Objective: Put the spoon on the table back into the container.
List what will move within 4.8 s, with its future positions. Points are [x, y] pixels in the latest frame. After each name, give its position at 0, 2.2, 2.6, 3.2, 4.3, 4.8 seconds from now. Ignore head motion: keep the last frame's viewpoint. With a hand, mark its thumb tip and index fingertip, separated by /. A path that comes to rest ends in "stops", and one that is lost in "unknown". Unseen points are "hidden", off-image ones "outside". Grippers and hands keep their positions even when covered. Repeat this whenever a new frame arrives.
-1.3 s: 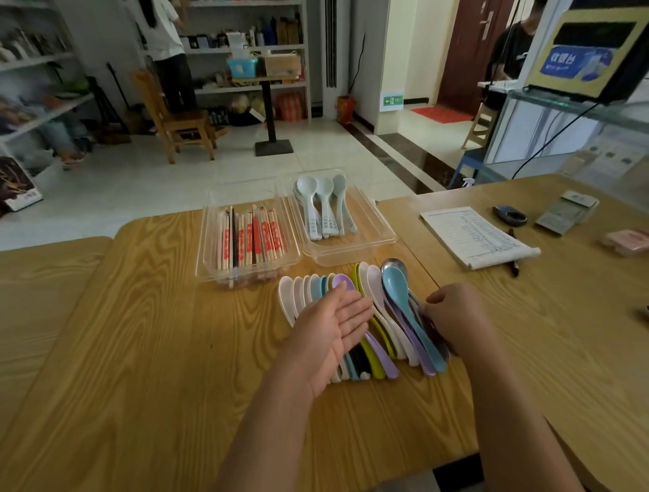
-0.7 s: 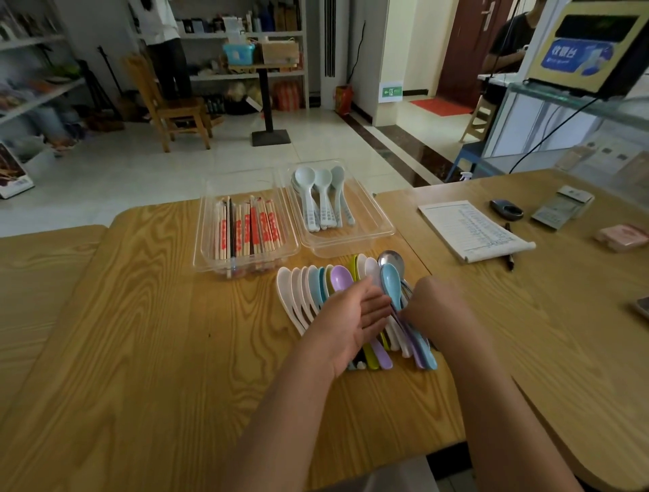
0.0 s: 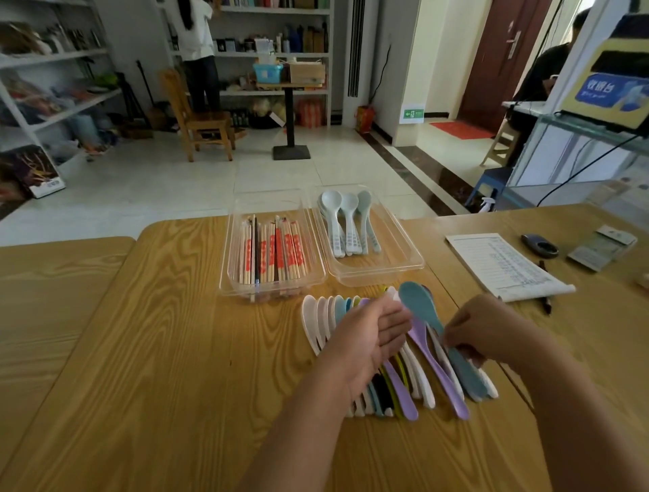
blue plastic spoon: [438, 330] [379, 234] stops
purple plastic spoon: [432, 362] [429, 352] [427, 352] [365, 218] [348, 246] [348, 246]
left hand: [386, 296]/[406, 308] [398, 300]/[410, 325] [392, 296]/[399, 315] [338, 203]/[346, 223] [334, 228]/[351, 246] [397, 322]/[409, 340]
right hand: [445, 342]/[451, 349] [428, 345]/[430, 344] [426, 348]/[437, 353] [368, 232]/[375, 239] [371, 249]/[376, 259] [423, 357]/[424, 364]

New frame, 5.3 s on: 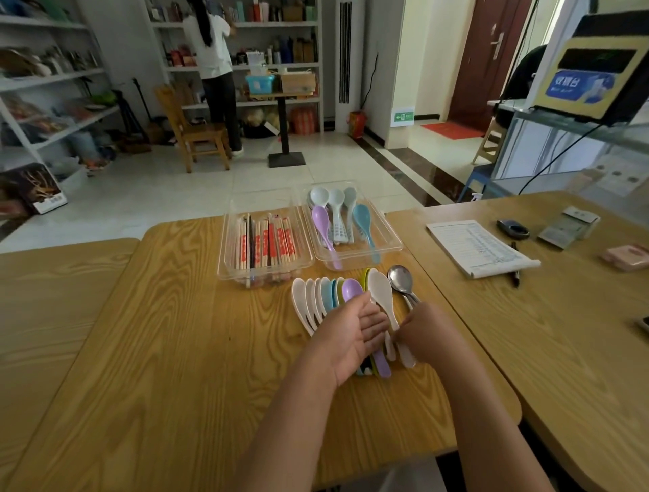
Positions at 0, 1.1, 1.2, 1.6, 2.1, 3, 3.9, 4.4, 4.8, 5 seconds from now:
white plastic spoon: [391, 317] [330, 239] [335, 241] [331, 237] [334, 228] stops
white plastic spoon: [388, 343] [388, 343] [388, 343] [388, 343] [388, 343] [379, 314] [354, 237] [353, 244] [349, 228] [349, 228]
left hand: [370, 292]/[384, 310] [305, 202]/[313, 219] [308, 201]/[315, 218] [307, 202]/[313, 220] [305, 208]/[315, 224] [350, 295]/[364, 309] [330, 204]/[341, 218] [331, 208]/[338, 225] [328, 211]/[340, 226] [330, 241]/[349, 256]
right hand: [399, 332]/[402, 332] [335, 245]/[341, 247] [336, 243]/[344, 247] [327, 245]/[337, 252] [334, 232]/[343, 236] [382, 328]/[387, 326] [353, 234]/[359, 238] [355, 235]/[357, 238] [366, 232]/[365, 234] [375, 269]/[378, 269]

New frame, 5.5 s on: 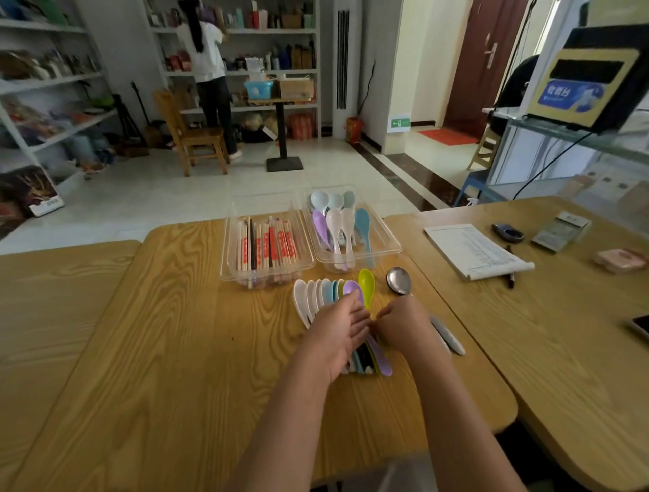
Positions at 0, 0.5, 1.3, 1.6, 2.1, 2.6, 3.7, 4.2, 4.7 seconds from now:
lime green plastic spoon: [369, 305] [392, 297] [361, 226] [360, 234] [359, 240] stops
purple plastic spoon: [368, 336] [368, 336] [368, 336] [368, 336] [368, 336] [373, 329] [364, 226] [361, 233] [363, 236]
left hand: [357, 291]/[365, 305] [358, 293]/[371, 307] [347, 211]/[350, 215] [354, 216]/[357, 227] [353, 230]/[360, 237] [359, 306]/[366, 309] [343, 217]/[348, 222] [355, 218]/[360, 230] [361, 215]/[361, 223]
right hand: [380, 317]/[379, 322] [391, 313]/[396, 319] [362, 233]/[365, 231] [365, 239]/[367, 239] [369, 244]/[371, 239] [362, 333]/[385, 348] [367, 233]/[368, 235] [364, 231]/[366, 230] [368, 212]/[375, 227]

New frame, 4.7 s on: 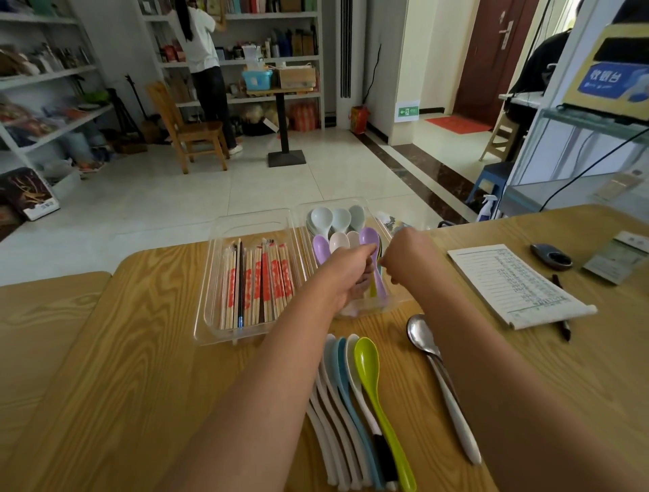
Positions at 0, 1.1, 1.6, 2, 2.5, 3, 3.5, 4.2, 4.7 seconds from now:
lime green plastic spoon: [379, 409] [386, 385] [377, 262] [363, 263] [357, 271] [358, 264] stops
white spoon with black handle: [368, 412] [368, 412] [368, 412] [368, 412] [368, 412] [368, 412] [368, 412] [380, 391] [369, 275]
left hand: [374, 249]/[374, 261] [361, 395]/[377, 398] [342, 263]/[360, 275] [334, 236]/[345, 248] [341, 245]/[352, 263] [329, 266]/[348, 283] [326, 371]/[343, 375] [342, 369]/[356, 374] [314, 271]/[331, 280]
right hand: [383, 243]/[393, 264] [403, 421]/[407, 418] [380, 281]/[382, 289] [368, 257]/[375, 260] [366, 240]/[360, 256] [367, 282]/[366, 286] [378, 387]/[381, 385] [387, 395]/[393, 391] [372, 286]/[378, 291]

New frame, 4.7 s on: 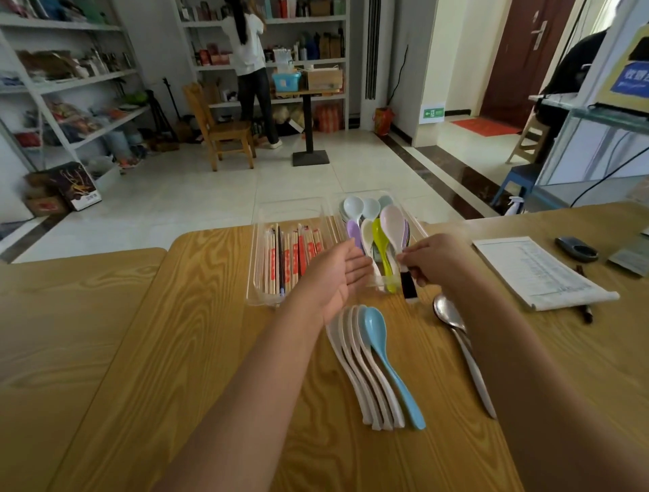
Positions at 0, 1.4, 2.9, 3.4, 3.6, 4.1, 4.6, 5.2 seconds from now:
white spoon with black handle: [400, 253] [373, 256] stops
blue plastic spoon: [389, 366] [389, 366] [400, 231] [386, 252] [385, 245] stops
white plastic spoon: [377, 368] [377, 368] [377, 368] [377, 368] [377, 368] [377, 368] [376, 357] [413, 316]
left hand: [353, 244]/[366, 255] [352, 308]/[375, 320] [362, 223]/[373, 238] [365, 223]/[380, 240] [366, 222]/[379, 238] [350, 297]/[367, 307] [351, 335]/[365, 348] [372, 296]/[382, 307]
right hand: [402, 262]/[408, 267] [389, 337]/[395, 347] [397, 237]/[408, 242] [402, 237]/[406, 247] [406, 236]/[404, 240] [384, 332]/[382, 336] [383, 363]/[386, 365] [411, 333]/[416, 337]

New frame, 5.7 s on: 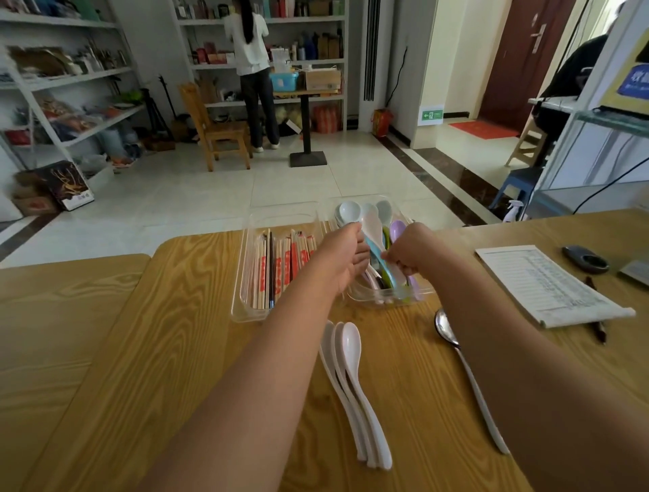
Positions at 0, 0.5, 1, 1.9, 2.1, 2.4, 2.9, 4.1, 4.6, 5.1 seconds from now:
white plastic spoon: [379, 246] [378, 259] [373, 261] stops
white plastic spoon: [361, 394] [361, 394] [361, 394] [367, 388] [379, 372] [398, 298] [402, 250] [384, 272] stops
white plastic spoon: [351, 396] [351, 396] [351, 396] [351, 396] [351, 396] [351, 396] [351, 396] [351, 396] [350, 375] [379, 377]
left hand: [360, 228]/[373, 242] [357, 236]/[370, 254] [326, 336]/[346, 343] [325, 373]/[345, 377] [336, 359]/[354, 363] [354, 286]/[372, 296] [373, 229]/[384, 240] [325, 329]/[343, 333] [313, 365]/[332, 368] [326, 362]/[342, 366]
right hand: [382, 254]/[397, 247] [385, 254]/[395, 243] [360, 358]/[365, 366] [377, 393]/[387, 401] [384, 387]/[391, 382] [400, 311]/[404, 312] [402, 252]/[415, 255] [357, 339]/[366, 348] [349, 388]/[357, 381] [384, 382]/[394, 384]

